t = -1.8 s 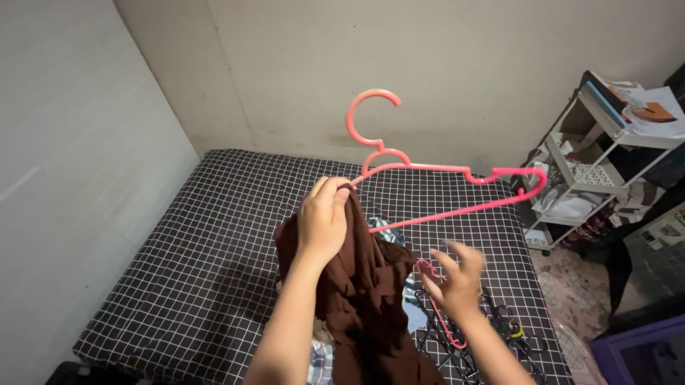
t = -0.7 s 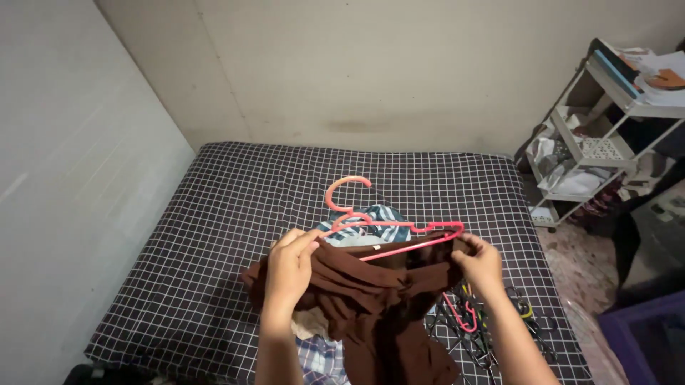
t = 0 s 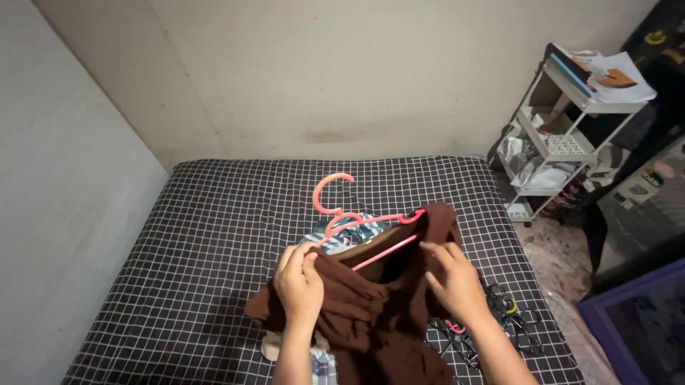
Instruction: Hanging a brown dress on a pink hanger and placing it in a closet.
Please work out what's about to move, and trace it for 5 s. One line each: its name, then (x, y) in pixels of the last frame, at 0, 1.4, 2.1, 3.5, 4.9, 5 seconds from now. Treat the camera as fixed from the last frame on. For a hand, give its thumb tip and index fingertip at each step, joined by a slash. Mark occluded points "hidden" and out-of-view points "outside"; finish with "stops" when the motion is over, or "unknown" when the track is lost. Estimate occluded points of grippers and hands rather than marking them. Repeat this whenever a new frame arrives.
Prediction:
pink plastic hanger: (346, 225) (362, 234) (359, 238) (356, 238) (422, 205) (417, 209)
brown dress: (372, 310) (378, 319) (375, 320) (374, 324) (401, 313) (399, 315)
left hand: (311, 252)/(312, 245) (321, 256)/(320, 247) (322, 258)/(323, 251) (315, 254)/(319, 248) (294, 228)/(292, 227) (292, 226)/(290, 225)
right hand: (428, 275)/(423, 244) (427, 240)/(436, 216) (414, 249)/(422, 234) (430, 250)/(428, 238) (445, 215)/(446, 204) (439, 218)/(440, 204)

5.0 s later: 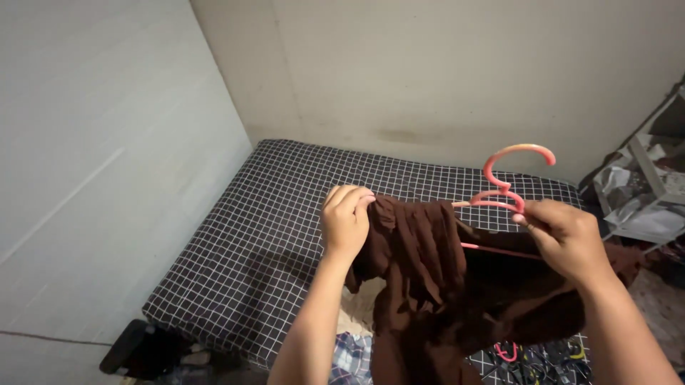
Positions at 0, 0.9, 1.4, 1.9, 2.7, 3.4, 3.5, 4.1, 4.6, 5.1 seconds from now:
pink plastic hanger: (497, 204) (493, 210) (498, 213) (498, 213) (499, 213) (500, 196) (504, 194) (492, 195) (488, 194) (462, 175)
brown dress: (455, 302) (454, 306) (466, 309) (467, 310) (464, 310) (459, 297) (461, 296) (455, 297) (454, 297) (458, 288)
left hand: (370, 195)/(369, 194) (401, 217)/(399, 210) (402, 223)/(400, 207) (390, 224)/(386, 217) (377, 227)/(373, 216) (394, 201)/(392, 192) (398, 200)/(395, 192) (435, 202)/(432, 194) (434, 194)/(428, 195) (412, 185)/(409, 187)
right hand: (517, 220)/(521, 206) (514, 226)/(516, 216) (519, 226)/(521, 215) (517, 225)/(521, 215) (520, 227)/(521, 215) (520, 211)/(522, 199) (522, 208)/(524, 197) (511, 209)/(513, 199) (506, 212)/(509, 199) (530, 220)/(557, 227)

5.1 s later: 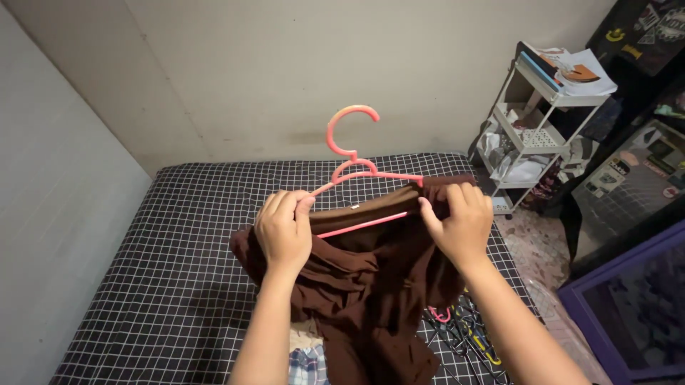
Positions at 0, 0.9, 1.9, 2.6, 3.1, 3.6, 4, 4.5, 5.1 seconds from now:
pink plastic hanger: (355, 174) (338, 174) (341, 203) (338, 204) (357, 212) (366, 192) (371, 195) (380, 204) (392, 205)
brown dress: (377, 283) (374, 281) (370, 299) (368, 303) (369, 304) (372, 297) (372, 299) (377, 308) (381, 306)
left hand: (310, 196)/(308, 198) (295, 200)/(292, 201) (297, 220)/(296, 221) (296, 223)/(294, 221) (313, 228)/(311, 227) (275, 222)/(275, 217) (290, 234)/(287, 229) (293, 247)/(287, 242) (267, 256)/(270, 247)
right hand: (423, 201)/(444, 202) (460, 184)/(462, 169) (462, 207)/(464, 209) (452, 218)/(461, 214) (403, 220)/(407, 215) (416, 202)/(412, 194) (420, 201)/(414, 193) (432, 211)/(422, 198) (439, 211)/(434, 203)

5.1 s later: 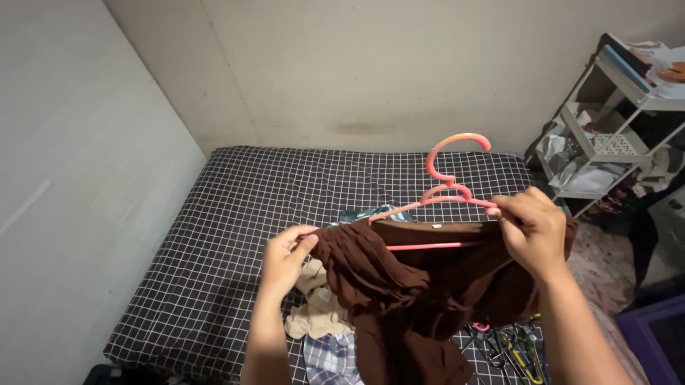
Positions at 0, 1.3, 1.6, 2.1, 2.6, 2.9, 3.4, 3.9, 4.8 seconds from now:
pink plastic hanger: (446, 199) (454, 166) (484, 154) (511, 143) (545, 126) (542, 134) (537, 132) (528, 141) (470, 192)
brown dress: (426, 299) (412, 288) (414, 284) (410, 270) (421, 269) (430, 277) (426, 281) (433, 277) (443, 279)
left hand: (316, 237)/(319, 229) (353, 269)/(347, 256) (332, 261)/(318, 263) (307, 237)/(307, 233) (333, 250)/(329, 233) (333, 263)/(328, 253) (334, 289)/(327, 265) (333, 275)/(333, 266) (358, 228)/(363, 216)
right hand: (498, 210)/(493, 200) (501, 191)/(504, 183) (528, 182)/(532, 176) (546, 178)/(552, 171) (576, 170)/(577, 168) (577, 174)/(578, 176) (569, 173)/(572, 171) (562, 179)/(562, 176) (516, 214)/(518, 205)

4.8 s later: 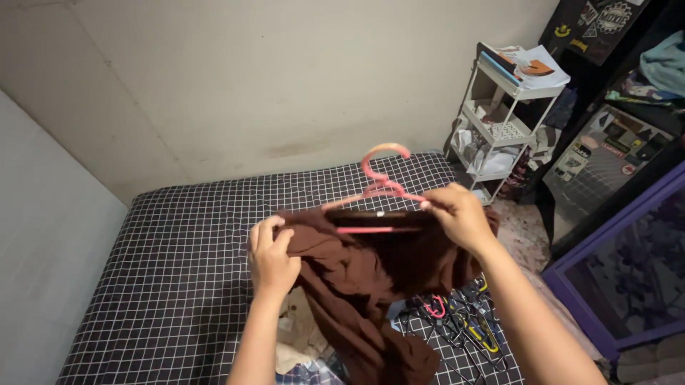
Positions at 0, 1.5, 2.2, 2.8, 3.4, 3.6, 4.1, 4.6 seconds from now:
pink plastic hanger: (383, 194) (342, 175) (296, 164) (329, 187) (349, 204) (352, 205) (362, 191) (361, 204)
brown dress: (375, 278) (370, 277) (361, 278) (367, 288) (363, 302) (363, 303) (363, 293) (360, 298)
left hand: (288, 248)/(291, 234) (300, 231)/(280, 228) (264, 230)/(246, 230) (279, 241)/(264, 232) (295, 245)/(275, 236) (297, 245)/(278, 236) (257, 241)/(252, 233) (252, 254)/(247, 217)
right hand: (423, 206)/(424, 198) (414, 275)/(423, 239) (419, 282)/(412, 276) (445, 234)/(442, 221) (437, 217)/(442, 214) (435, 219)/(419, 198) (448, 219)/(436, 199) (446, 220)/(430, 205)

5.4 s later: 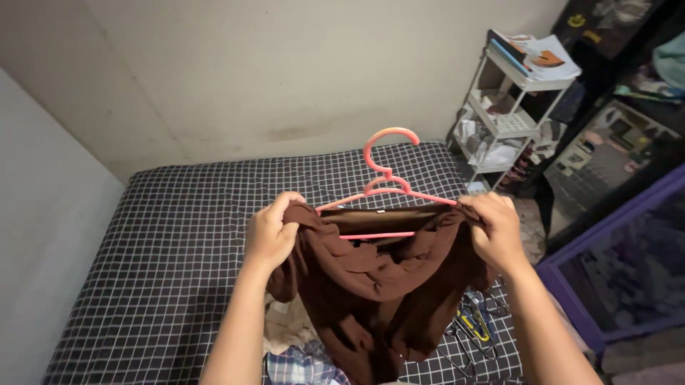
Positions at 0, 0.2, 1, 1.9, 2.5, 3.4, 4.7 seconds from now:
pink plastic hanger: (387, 190) (406, 192) (563, 244) outside outside outside hidden
brown dress: (380, 289) (392, 291) (484, 333) outside outside outside outside
left hand: (288, 220)/(300, 198) (305, 216)/(319, 195) (430, 215)/(455, 204) (608, 296)/(642, 297) outside outside outside
right hand: (479, 222)/(461, 202) (497, 228)/(483, 207) (679, 354)/(665, 319) outside outside outside unknown

